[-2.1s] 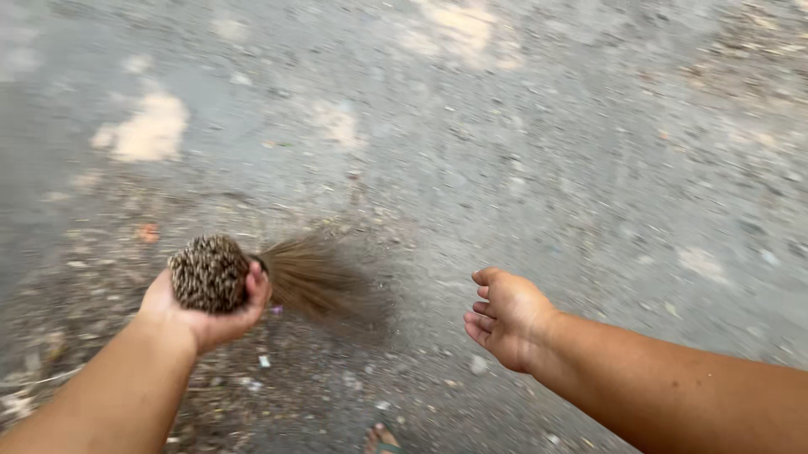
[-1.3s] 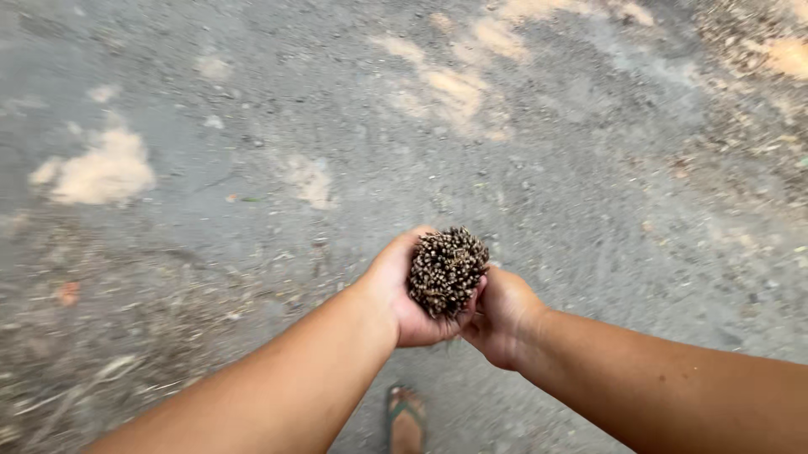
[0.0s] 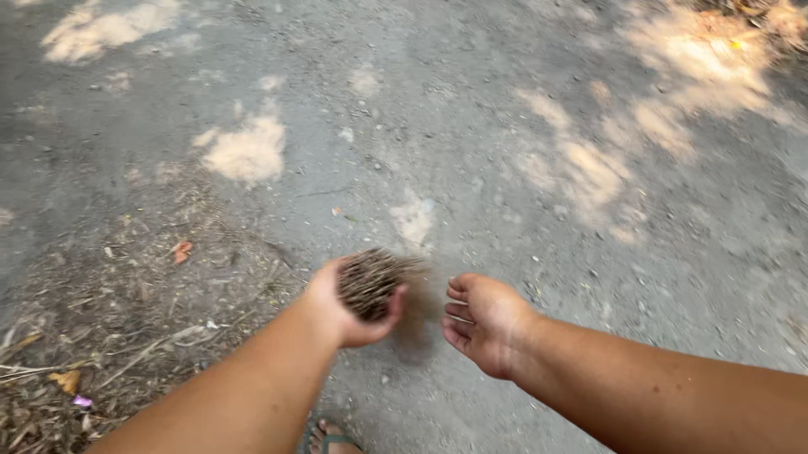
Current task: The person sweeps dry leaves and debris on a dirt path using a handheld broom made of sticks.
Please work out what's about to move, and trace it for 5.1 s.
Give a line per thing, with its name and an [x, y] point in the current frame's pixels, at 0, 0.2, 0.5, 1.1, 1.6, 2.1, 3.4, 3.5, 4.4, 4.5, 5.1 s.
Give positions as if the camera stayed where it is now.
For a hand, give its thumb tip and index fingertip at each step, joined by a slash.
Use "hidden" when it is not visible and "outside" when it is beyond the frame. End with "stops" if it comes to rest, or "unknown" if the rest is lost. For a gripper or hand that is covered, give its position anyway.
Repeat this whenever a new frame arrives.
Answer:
stick broom with black band: [381, 290] [231, 297] [105, 282] [378, 128] [166, 205] [349, 91] [162, 2] [155, 14] [30, 93] [50, 102] outside
left hand: [358, 260]/[388, 265] [142, 295]/[212, 302] [57, 267]/[116, 266] [362, 107]/[393, 100] [111, 200]/[153, 193] [340, 75]/[358, 79] outside outside outside/[2, 81] [8, 104]/[34, 97] outside/[1, 240]
right hand: [456, 283]/[444, 293] [401, 261]/[397, 274] [331, 229]/[332, 244] [413, 130]/[404, 145] [354, 120]/[351, 139] [388, 99]/[385, 116] [182, 10]/[185, 33] [190, 3]/[195, 39] [60, 69]/[94, 103] [50, 80]/[87, 114] [28, 134]/[64, 162]

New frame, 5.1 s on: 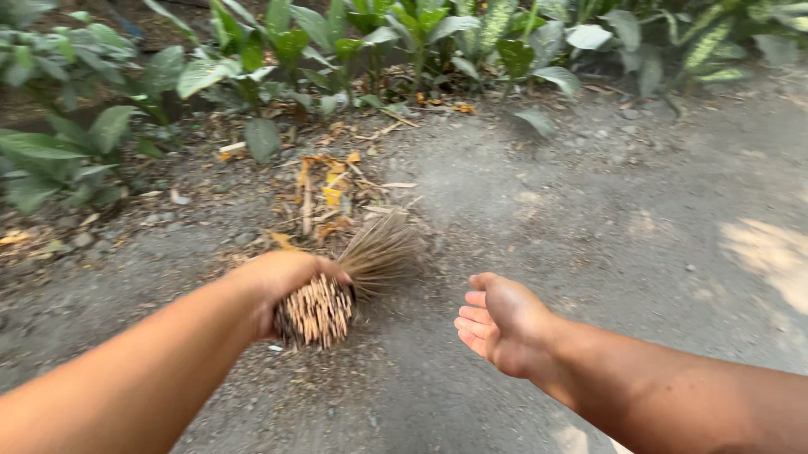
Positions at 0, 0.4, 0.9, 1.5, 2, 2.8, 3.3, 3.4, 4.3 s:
stick broom with black band: [347, 280] [262, 370] [173, 320] [90, 308] [314, 227] [300, 269] [180, 230] [117, 246] outside
left hand: [341, 275]/[339, 286] [244, 343]/[248, 366] [145, 331]/[155, 330] [99, 303]/[105, 326] [331, 212]/[332, 225] [302, 247]/[309, 258] [192, 197]/[205, 218] [132, 206]/[147, 227] unknown
right hand: [478, 282]/[470, 298] [405, 282]/[408, 298] [345, 284]/[349, 301] [330, 225]/[333, 243] [385, 176]/[391, 196] [345, 179]/[349, 198] [220, 199]/[233, 227] [149, 212]/[171, 237] outside

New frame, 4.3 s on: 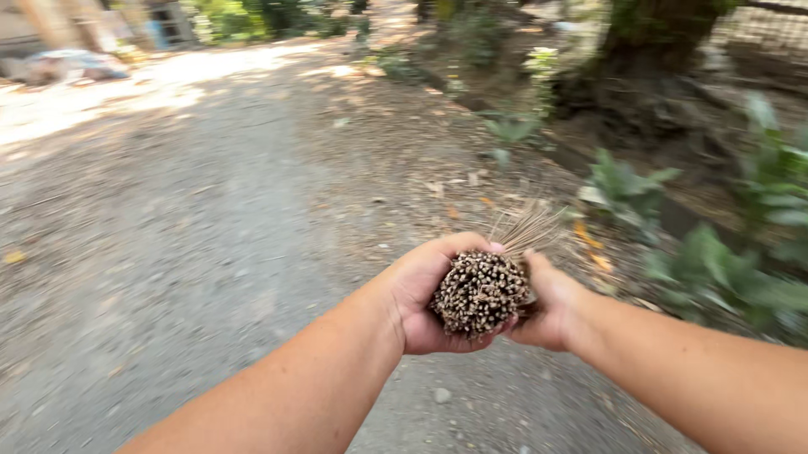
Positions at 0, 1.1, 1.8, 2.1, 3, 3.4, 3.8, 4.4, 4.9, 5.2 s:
stick broom with black band: [489, 282] [375, 204] [293, 178] [270, 191] [239, 199] [190, 183] [103, 187] outside outside outside
left hand: [495, 247]/[505, 274] [367, 177]/[366, 206] [270, 160]/[289, 185] [246, 170]/[263, 195] [218, 213]/[205, 228] [179, 199]/[159, 193] [113, 201]/[94, 205] outside outside outside
right hand: [524, 248]/[482, 265] [392, 171]/[369, 201] [299, 165]/[300, 172] [286, 165]/[289, 169] [251, 193]/[253, 196] [202, 180]/[204, 182] [127, 186]/[144, 197] outside outside outside

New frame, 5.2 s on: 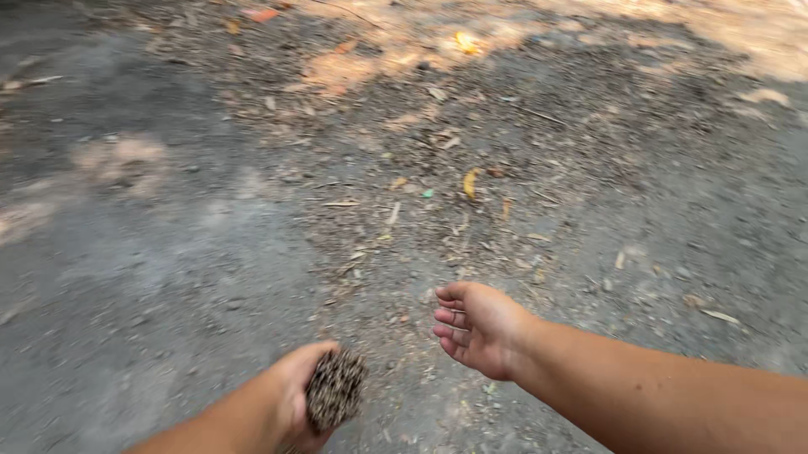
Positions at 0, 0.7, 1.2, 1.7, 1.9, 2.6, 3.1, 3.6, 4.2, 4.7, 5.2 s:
stick broom with black band: [335, 387] [380, 186] [410, 230] outside outside [332, 187] [250, 223] [285, 105] [255, 127] [353, 204] [399, 224]
left hand: [343, 346]/[353, 366] [406, 178]/[404, 196] [444, 229]/[434, 239] outside outside [359, 148]/[360, 164] [274, 218]/[259, 231] [298, 92]/[300, 107] [266, 98]/[264, 117] [337, 214]/[357, 213] [418, 190]/[419, 204]
right hand: [442, 293]/[444, 303] [467, 231]/[467, 241] [445, 298]/[437, 309] outside outside [314, 363]/[319, 376] [327, 284]/[331, 307] [322, 227]/[327, 250] [336, 207]/[342, 229] [385, 275]/[392, 301] [448, 355]/[455, 376]

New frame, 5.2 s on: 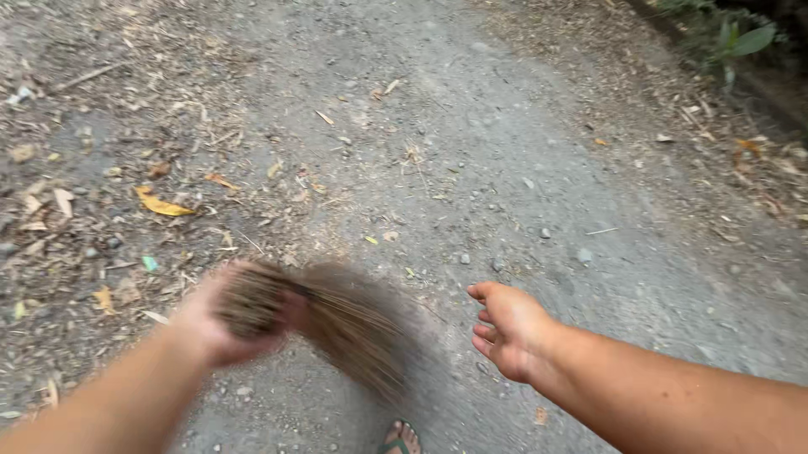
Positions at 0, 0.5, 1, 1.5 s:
stick broom with black band: [300, 309] [335, 235] [330, 222] [231, 90]
left hand: [259, 268]/[281, 273] [352, 234]/[360, 249] [315, 186]/[334, 193] [261, 89]/[265, 105]
right hand: [474, 292]/[476, 294] [468, 266]/[468, 271] [445, 208]/[455, 224] [381, 132]/[389, 151]

